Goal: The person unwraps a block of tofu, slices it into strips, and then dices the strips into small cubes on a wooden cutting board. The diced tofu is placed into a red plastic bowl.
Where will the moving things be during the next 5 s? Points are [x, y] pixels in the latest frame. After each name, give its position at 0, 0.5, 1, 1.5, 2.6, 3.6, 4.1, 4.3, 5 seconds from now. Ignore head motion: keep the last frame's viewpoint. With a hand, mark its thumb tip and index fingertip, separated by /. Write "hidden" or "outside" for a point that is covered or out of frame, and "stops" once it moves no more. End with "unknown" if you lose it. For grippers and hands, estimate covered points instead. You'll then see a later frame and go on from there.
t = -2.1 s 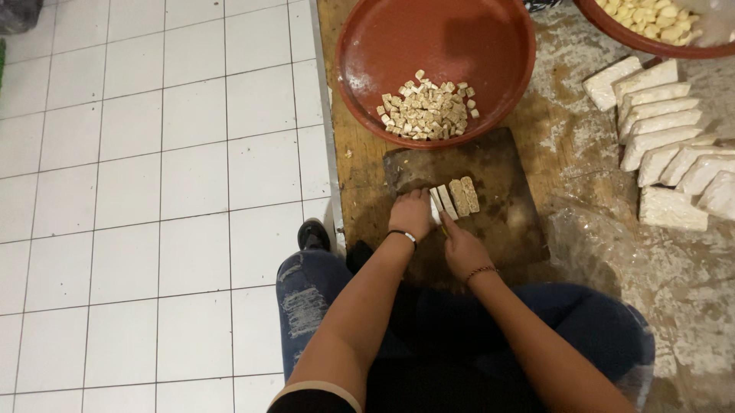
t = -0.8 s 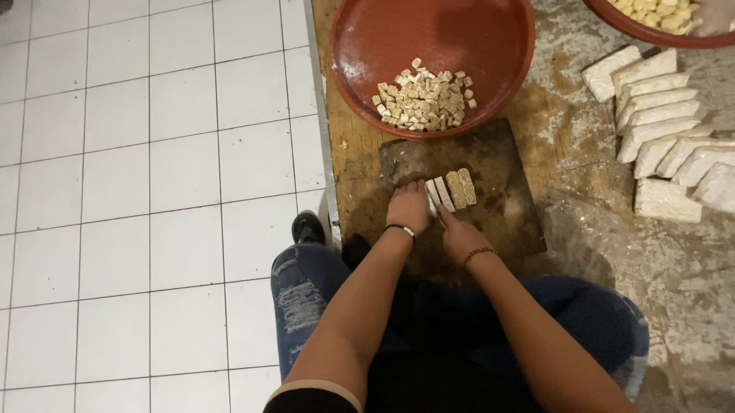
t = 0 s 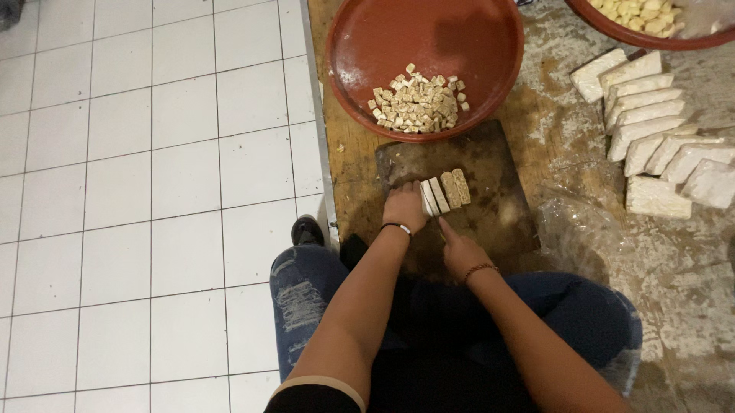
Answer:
knife with yellow handle: [434, 210] [439, 223] [443, 222] [440, 216] [427, 209] [432, 212] [433, 222] stops
left hand: [425, 214]/[415, 185] [427, 215]/[418, 185] [428, 217]/[419, 174] [425, 224]/[411, 184] [419, 210]/[414, 193] [424, 210]/[413, 186] [420, 215]/[409, 182] [421, 216]/[410, 182] [396, 197]/[393, 183]
right hand: [449, 243]/[441, 218] [459, 259]/[450, 233] [465, 261]/[458, 234] [453, 241]/[447, 212] [439, 230]/[430, 207] [445, 244]/[437, 219] [451, 260]/[443, 234] stops

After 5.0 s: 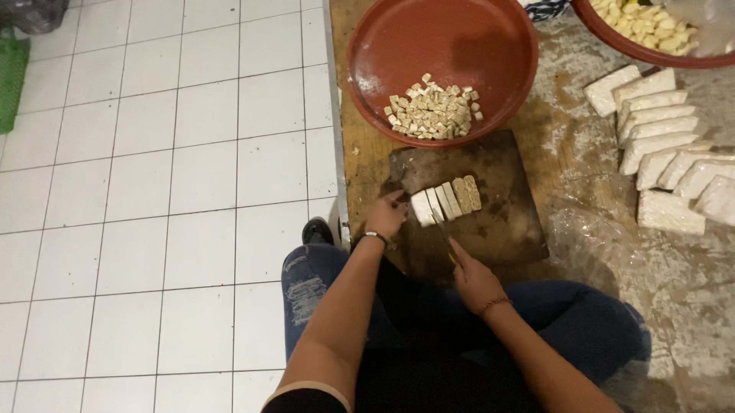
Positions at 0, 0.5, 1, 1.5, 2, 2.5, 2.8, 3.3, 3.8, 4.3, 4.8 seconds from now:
knife with yellow handle: [442, 229] [437, 217] [435, 219] [435, 218] [433, 217] [435, 226] [439, 234] [472, 233] [478, 185] [473, 189] [470, 192]
white tofu block piece in slices: [426, 208] [426, 208] [426, 208] [426, 208] [426, 208] [426, 208] [426, 208] [426, 206] [418, 206] [420, 205] [422, 181]
left hand: [407, 203]/[404, 190] [426, 207]/[419, 197] [425, 211]/[420, 201] [422, 207]/[420, 199] [425, 212]/[418, 197] [423, 211]/[414, 195] [422, 208]/[414, 191] [431, 214]/[412, 190] [404, 218]/[399, 189] [400, 232]/[407, 189] [386, 199]/[407, 159]
right hand: [458, 267]/[452, 238] [448, 246]/[439, 218] [444, 250]/[438, 223] [445, 242]/[435, 218] [443, 243]/[435, 219] [448, 260]/[442, 233] [453, 269]/[447, 243] [485, 266]/[482, 232] [485, 208]/[484, 188] [477, 213]/[476, 193] [475, 216]/[473, 198]

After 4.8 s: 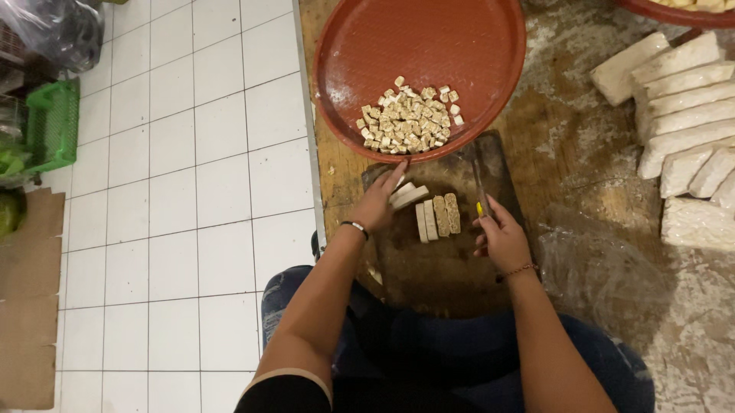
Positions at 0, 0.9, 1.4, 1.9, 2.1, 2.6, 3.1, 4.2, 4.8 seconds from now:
knife with yellow handle: [479, 190] [476, 190] [477, 192] [475, 191] [476, 190] [479, 189] [485, 193] [448, 225] [447, 224]
tan speckled tofu strip: [452, 213] [452, 213] [452, 213] [452, 213] [452, 213] [450, 221] [408, 241] [419, 227] [419, 227]
tan speckled tofu strip: [441, 216] [441, 216] [442, 222] [423, 196] [411, 188] stops
pair of white tofu strips: [426, 220] [419, 192] stops
white tofu block piece in slices: [405, 194] [395, 180] stops
left hand: [388, 204]/[406, 160] [408, 219]/[424, 196] [448, 244]/[444, 201] [413, 217]/[421, 196] [403, 204]/[408, 183] [441, 231]/[438, 218] [414, 235]/[409, 219] [433, 222]/[431, 218] [434, 221]/[433, 218]
right hand: [484, 218]/[484, 196] [481, 221]/[482, 198] [481, 219]/[482, 198] [479, 220]/[481, 197] [480, 218]/[480, 196] [484, 217]/[484, 196] [492, 217]/[491, 193] [465, 258]/[456, 229] [462, 257]/[453, 228]

